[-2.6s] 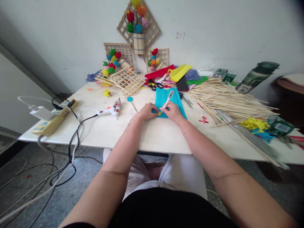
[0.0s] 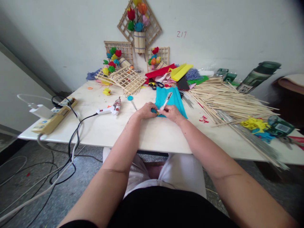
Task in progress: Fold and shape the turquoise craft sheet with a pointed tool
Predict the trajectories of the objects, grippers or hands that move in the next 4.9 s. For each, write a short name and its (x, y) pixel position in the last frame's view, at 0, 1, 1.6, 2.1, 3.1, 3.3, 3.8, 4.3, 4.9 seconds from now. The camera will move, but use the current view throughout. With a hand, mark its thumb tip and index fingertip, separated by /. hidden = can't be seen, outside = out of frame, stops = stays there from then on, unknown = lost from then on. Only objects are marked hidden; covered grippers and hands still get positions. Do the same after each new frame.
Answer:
white pen: (166, 103) (167, 102) (166, 103) (167, 103) (166, 103) (167, 101) (178, 97) (175, 105) (175, 106)
small yellow disc: (158, 113) (158, 113) hidden hidden hidden (158, 113) (158, 111) (158, 111) (161, 108)
left hand: (156, 115)/(158, 112) (156, 115)/(158, 112) (155, 117)/(158, 112) (155, 117)/(158, 112) (155, 117)/(158, 112) (155, 117)/(158, 112) (158, 113)/(158, 110) (159, 112)/(157, 110) (163, 108)/(160, 108)
right hand: (158, 111)/(159, 111) (158, 111)/(159, 111) (157, 112)/(158, 111) (157, 111)/(158, 111) (157, 112)/(157, 111) (158, 110)/(159, 111) (166, 100)/(166, 103) (166, 104)/(166, 103) (162, 106)/(164, 103)

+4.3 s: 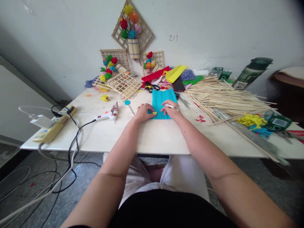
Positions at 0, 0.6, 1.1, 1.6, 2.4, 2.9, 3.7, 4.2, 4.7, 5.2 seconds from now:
white pen: (171, 106) (171, 107) (173, 106) (172, 105) (167, 110) (167, 110) (166, 111) (167, 110) (167, 111) (172, 102)
small yellow disc: (155, 113) (157, 110) (158, 108) (159, 110) (160, 115) stops
left hand: (156, 115)/(154, 113) (159, 111)/(157, 111) (161, 111)/(159, 106) (160, 110)/(159, 105) (159, 119)/(158, 111) (159, 120)/(158, 112) (159, 117)/(159, 114) stops
right hand: (162, 106)/(162, 105) (158, 108)/(160, 105) (159, 108)/(162, 104) (159, 108)/(162, 104) (163, 113)/(161, 110) (161, 114)/(161, 110) (161, 114)/(161, 110) (162, 114)/(160, 110) (162, 114)/(160, 109) (162, 103)/(164, 110)

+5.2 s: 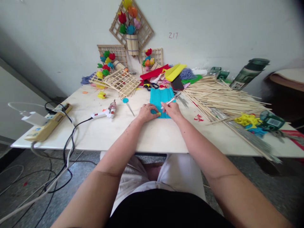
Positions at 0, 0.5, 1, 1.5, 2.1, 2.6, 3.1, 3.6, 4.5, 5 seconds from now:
white pen: (171, 101) (170, 101) (169, 101) (168, 99) stops
right hand: (160, 102)/(163, 109) (160, 102)/(160, 107) (159, 108)/(160, 108) (159, 107)/(160, 107) (158, 107)/(160, 107) (158, 107)/(159, 107) (158, 107)/(159, 107) stops

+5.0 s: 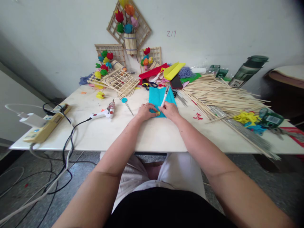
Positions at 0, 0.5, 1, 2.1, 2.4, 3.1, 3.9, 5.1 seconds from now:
right hand: (159, 107)/(161, 108) (159, 108)/(161, 109) (158, 109)/(160, 110) (157, 112)/(158, 111) stops

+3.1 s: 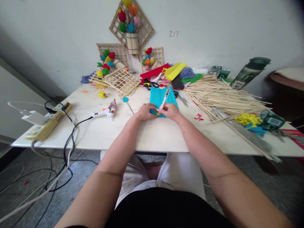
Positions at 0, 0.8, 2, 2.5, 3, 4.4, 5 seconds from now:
right hand: (157, 110)/(159, 110) (157, 113)/(158, 111) (156, 111)/(158, 110) (155, 111)/(157, 110) (155, 110)/(157, 109) (156, 107)/(158, 107) (160, 104)/(160, 105)

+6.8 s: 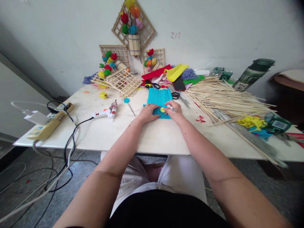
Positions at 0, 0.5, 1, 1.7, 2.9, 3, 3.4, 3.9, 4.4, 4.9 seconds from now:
white pen: (171, 108) (167, 111) (166, 111) (165, 112) (169, 112) stops

